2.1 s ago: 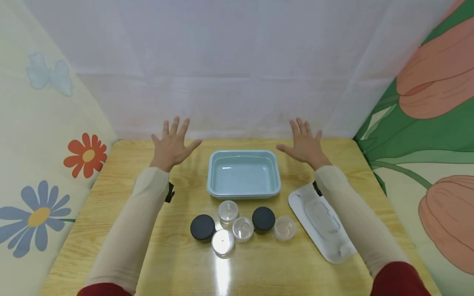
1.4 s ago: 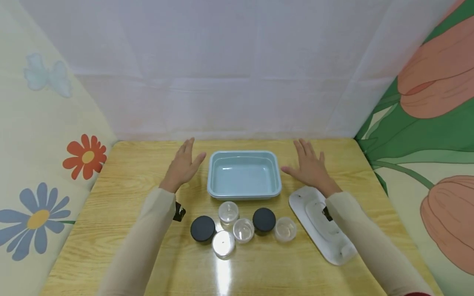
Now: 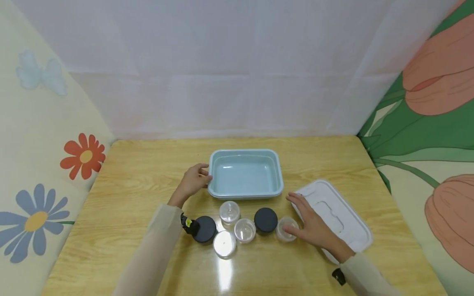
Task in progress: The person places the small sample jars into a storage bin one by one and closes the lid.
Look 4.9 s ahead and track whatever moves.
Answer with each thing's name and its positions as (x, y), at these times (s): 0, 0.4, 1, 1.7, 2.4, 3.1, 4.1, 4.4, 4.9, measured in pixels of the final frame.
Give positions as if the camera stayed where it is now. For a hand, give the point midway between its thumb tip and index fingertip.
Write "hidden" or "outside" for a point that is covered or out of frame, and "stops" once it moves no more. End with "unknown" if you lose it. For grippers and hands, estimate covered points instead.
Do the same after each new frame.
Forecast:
clear plastic sample jar: (287, 229) (287, 229) (287, 230) (287, 230) (288, 230) (288, 228) (293, 213) (295, 205) (297, 188)
wide black-lidded sample jar: (204, 229) (204, 229) (204, 229) (206, 230) (211, 232) stops
clear plastic sample jar: (224, 243) (224, 243) (224, 243) (226, 247) (230, 251) stops
right hand: (277, 212) (275, 217) (271, 227) (272, 227) (275, 229) (276, 227) (283, 210) (285, 201) (288, 186)

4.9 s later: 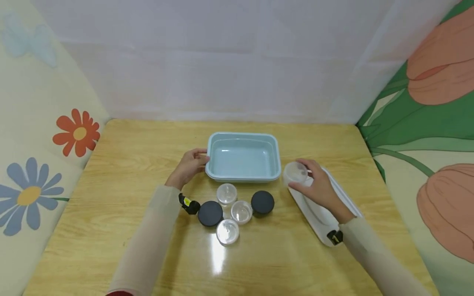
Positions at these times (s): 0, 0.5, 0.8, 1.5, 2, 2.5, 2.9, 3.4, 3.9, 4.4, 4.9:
clear plastic sample jar: (295, 174) (290, 154) (284, 148) (267, 140) (245, 141) (232, 148) (225, 150) stops
right hand: (285, 172) (279, 153) (274, 146) (257, 138) (235, 142) (221, 149) (216, 150) (223, 147) (246, 157) (255, 186) (253, 195)

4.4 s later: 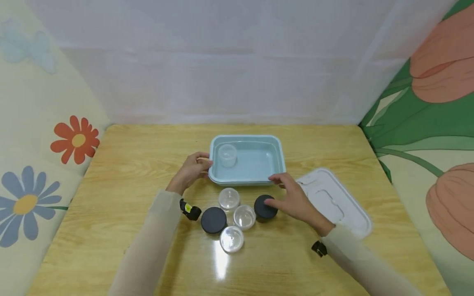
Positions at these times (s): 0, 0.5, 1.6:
right hand: (259, 189) (257, 199) (256, 207)

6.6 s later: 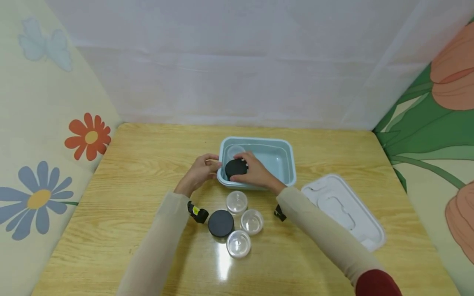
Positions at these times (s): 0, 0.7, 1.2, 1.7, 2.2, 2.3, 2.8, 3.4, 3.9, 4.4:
right hand: (224, 168) (224, 168) (231, 167) (240, 179) (243, 203) (243, 207) (239, 221) (239, 221) (239, 222) (242, 219)

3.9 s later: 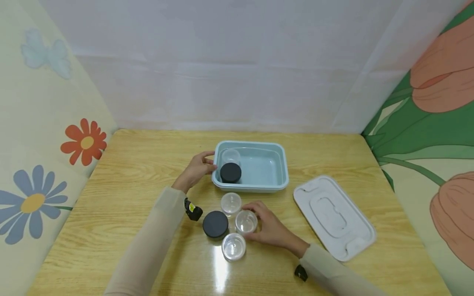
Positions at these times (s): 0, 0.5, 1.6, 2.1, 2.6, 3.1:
clear plastic sample jar: (246, 222) (248, 219) (258, 204) (262, 191) (262, 178) (258, 163)
right hand: (234, 222) (237, 219) (247, 203) (251, 188) (252, 174) (247, 160)

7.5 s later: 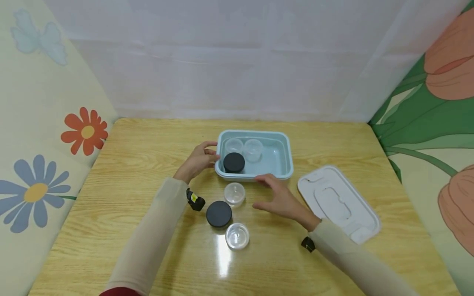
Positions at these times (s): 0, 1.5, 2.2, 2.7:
right hand: (245, 193) (229, 194) (231, 196) (235, 199)

